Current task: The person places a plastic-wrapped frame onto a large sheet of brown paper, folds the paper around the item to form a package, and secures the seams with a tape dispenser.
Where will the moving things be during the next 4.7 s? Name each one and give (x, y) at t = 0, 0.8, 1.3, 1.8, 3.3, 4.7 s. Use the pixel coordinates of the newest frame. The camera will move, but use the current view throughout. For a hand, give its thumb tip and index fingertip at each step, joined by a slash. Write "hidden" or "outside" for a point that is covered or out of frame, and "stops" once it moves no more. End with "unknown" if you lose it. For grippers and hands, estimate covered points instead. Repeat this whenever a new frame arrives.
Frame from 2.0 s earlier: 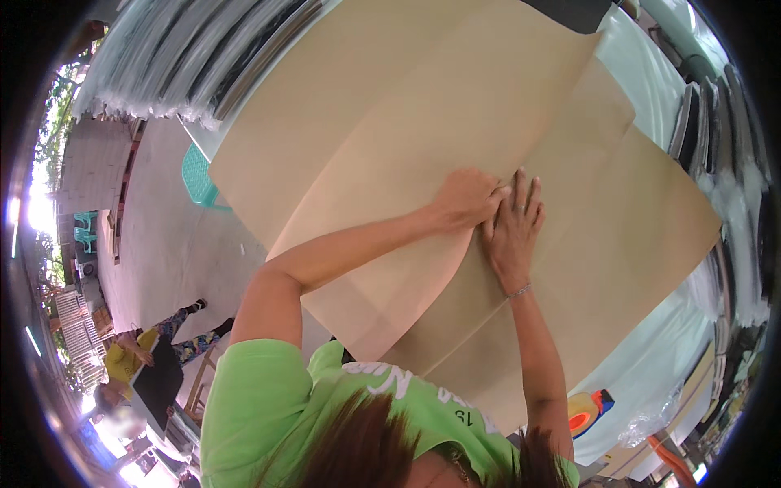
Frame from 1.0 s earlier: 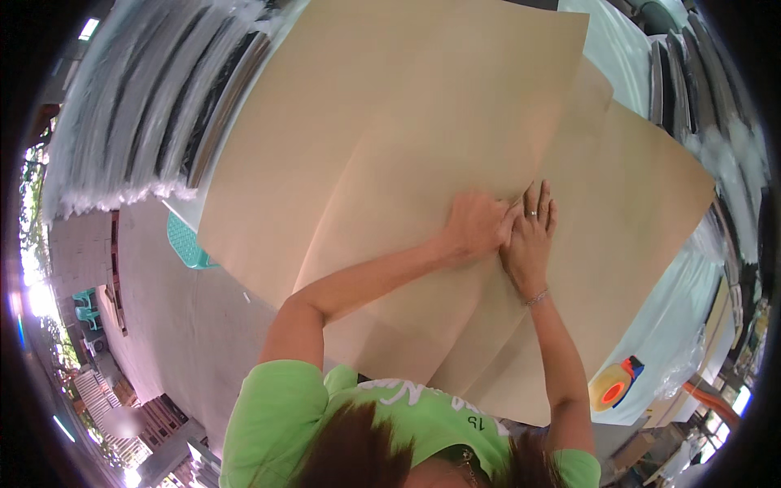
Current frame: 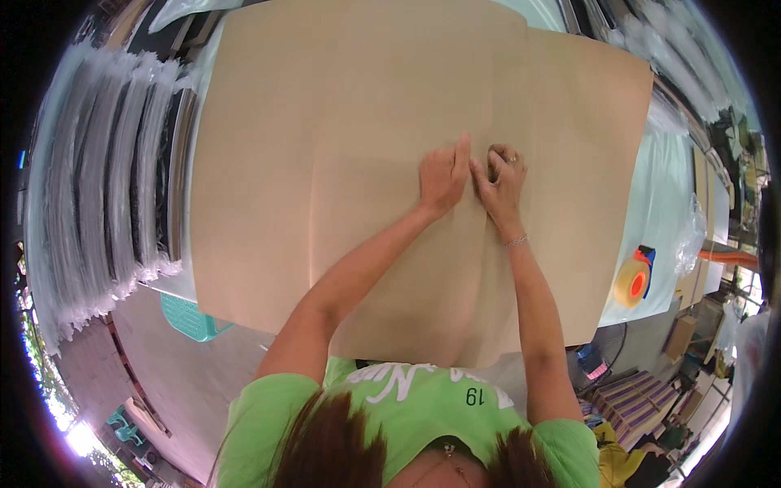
brown paper-wrapped package: (415, 168) (410, 154) (413, 166) (420, 175) (437, 161) (455, 172)
left hand: (465, 140)/(461, 169) (327, 120)/(328, 96) (327, 220)/(319, 191) (383, 89)/(376, 60) (435, 167)/(458, 125) (449, 163)/(468, 123)
right hand: (474, 164)/(487, 167) (477, 166)/(490, 172) (481, 165)/(494, 169) (476, 160)/(487, 164) (509, 146)/(525, 123) (639, 286)/(647, 283)

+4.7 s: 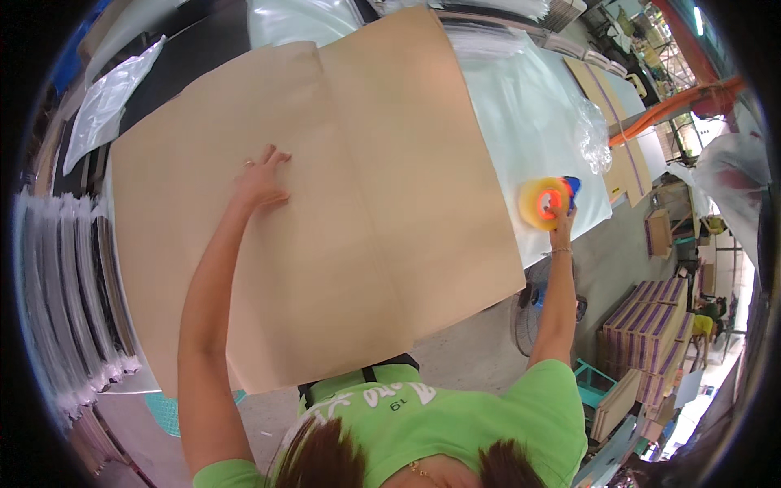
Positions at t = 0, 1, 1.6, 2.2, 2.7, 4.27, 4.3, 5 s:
brown paper-wrapped package: (293, 201) (267, 208) (261, 198) (261, 199) (275, 198) stops
blue and orange tape dispenser: (549, 201) (312, 177) (311, 175) (313, 178) (312, 177) (305, 149) (305, 147) (322, 127)
left hand: (282, 197)/(286, 157) (300, 192)/(304, 157) (311, 117)/(316, 124) (307, 145)/(308, 149) (320, 148)/(326, 150) (308, 92)/(309, 92) (307, 89)/(308, 89) (289, 68)/(294, 48)
right hand: (550, 203)/(560, 195) (293, 187)/(299, 153) (291, 186)/(289, 149) (294, 188)/(293, 153) (293, 186)/(296, 150) (271, 135)/(294, 116) (271, 132)/(294, 113) (290, 106)/(299, 99)

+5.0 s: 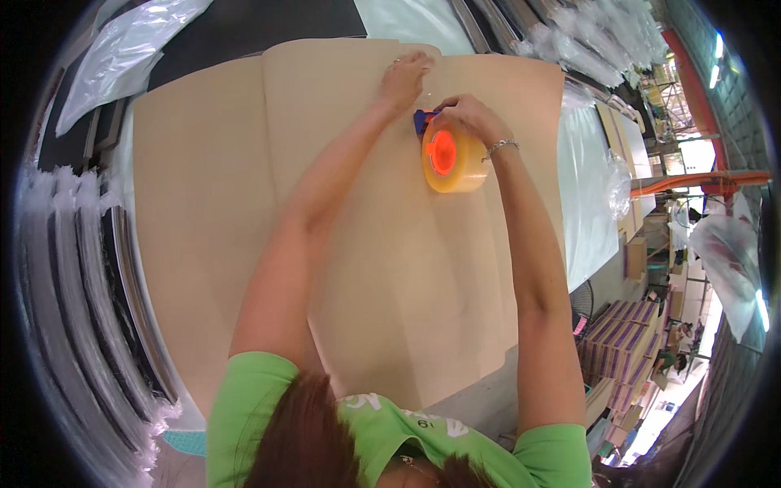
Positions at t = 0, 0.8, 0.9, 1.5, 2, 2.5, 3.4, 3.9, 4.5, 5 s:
brown paper-wrapped package: (376, 207) (386, 221) (389, 221) (395, 224) (399, 218) (401, 223) (387, 218) (399, 229) (406, 250) (406, 262)
blue and orange tape dispenser: (449, 151) (488, 331) (489, 345) (481, 369) (478, 374) (482, 373) (557, 369) (550, 233) (556, 238) (556, 238)
left hand: (428, 76)/(436, 55) (429, 111)/(434, 93) (430, 112)/(432, 91) (469, 243)/(476, 208) (473, 242)/(478, 208) (472, 242)/(478, 207) (438, 96)/(423, 71) (466, 341)/(473, 314) (315, 408)/(327, 380) (331, 394)/(344, 361)
right hand: (438, 124)/(436, 115) (474, 315)/(479, 297) (477, 328)/(483, 311) (474, 362)/(482, 345) (478, 378)/(486, 352) (479, 367)/(484, 343) (568, 344)/(550, 339) (571, 236)/(565, 223) (503, 319)/(491, 301) (479, 315)/(472, 303)

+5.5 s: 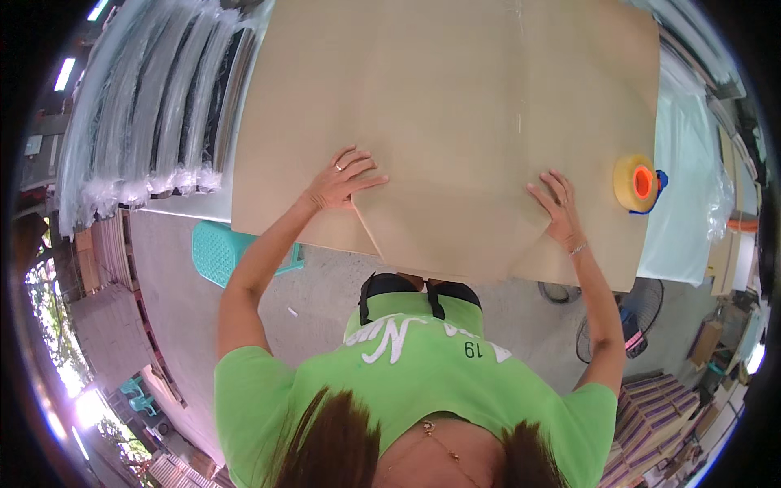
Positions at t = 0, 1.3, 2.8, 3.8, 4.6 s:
brown paper-wrapped package: (454, 110) (460, 114) (474, 133) (461, 97) (453, 99)
left hand: (367, 205)/(384, 176) (433, 289)/(435, 272) (411, 135)/(409, 110) (467, 210)/(482, 169) (382, 199)/(374, 150)
right hand: (539, 211)/(529, 185) (453, 289)/(449, 269) (556, 131)/(554, 111) (480, 213)/(491, 163) (479, 211)/(492, 155)

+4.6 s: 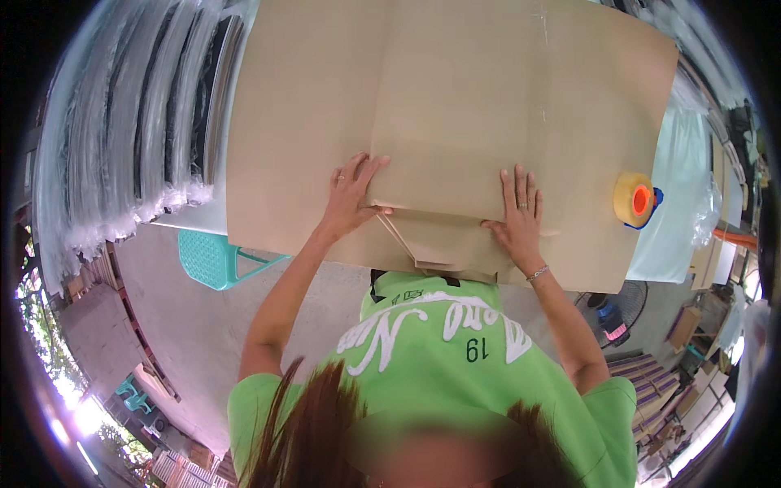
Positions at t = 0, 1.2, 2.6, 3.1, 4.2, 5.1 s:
brown paper-wrapped package: (470, 110) (480, 112) (482, 104) (484, 104) (462, 100) (492, 94)
left hand: (391, 212)/(383, 160) (405, 231)/(418, 222) (438, 175)/(424, 175) (435, 175)/(424, 173) (390, 205)/(403, 183) (460, 194)/(451, 164)
right hand: (486, 223)/(505, 172) (498, 221)/(507, 176) (542, 238)/(557, 209) (548, 234)/(548, 214) (524, 190)/(531, 192) (615, 181)/(634, 170)

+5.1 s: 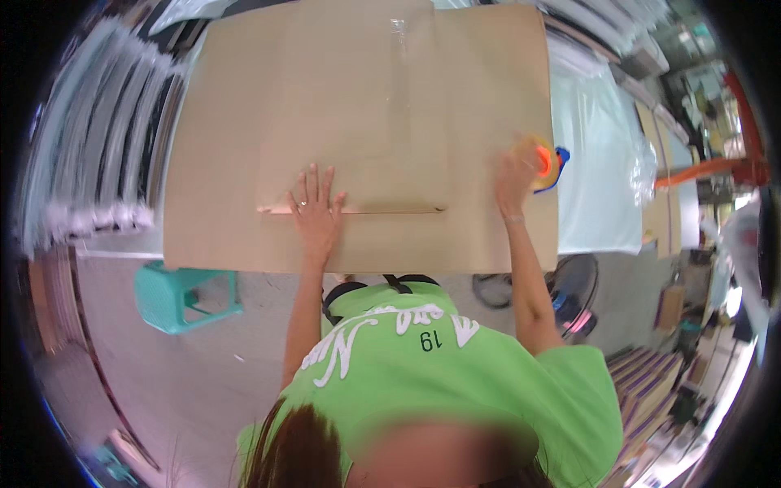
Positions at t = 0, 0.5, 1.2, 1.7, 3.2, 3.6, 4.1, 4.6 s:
brown paper-wrapped package: (360, 104) (362, 103) (361, 108) (364, 108) (359, 121) (350, 101) (354, 100) (302, 112)
blue and orange tape dispenser: (542, 165) (521, 140) (278, 157) (318, 154) (536, 188) stops
left hand: (344, 194)/(331, 169) (334, 173)/(303, 167) (320, 181)/(291, 185) (318, 181)/(290, 184) (284, 140)/(262, 133) (264, 223)/(260, 213) (275, 96)/(280, 89) (256, 92)/(251, 79)
right hand: (505, 152)/(521, 135) (524, 142)/(528, 129) (248, 178)/(249, 160) (282, 165)/(285, 152) (553, 176)/(541, 171) (538, 176)/(540, 166) (424, 173)/(447, 160) (347, 141)/(341, 126)

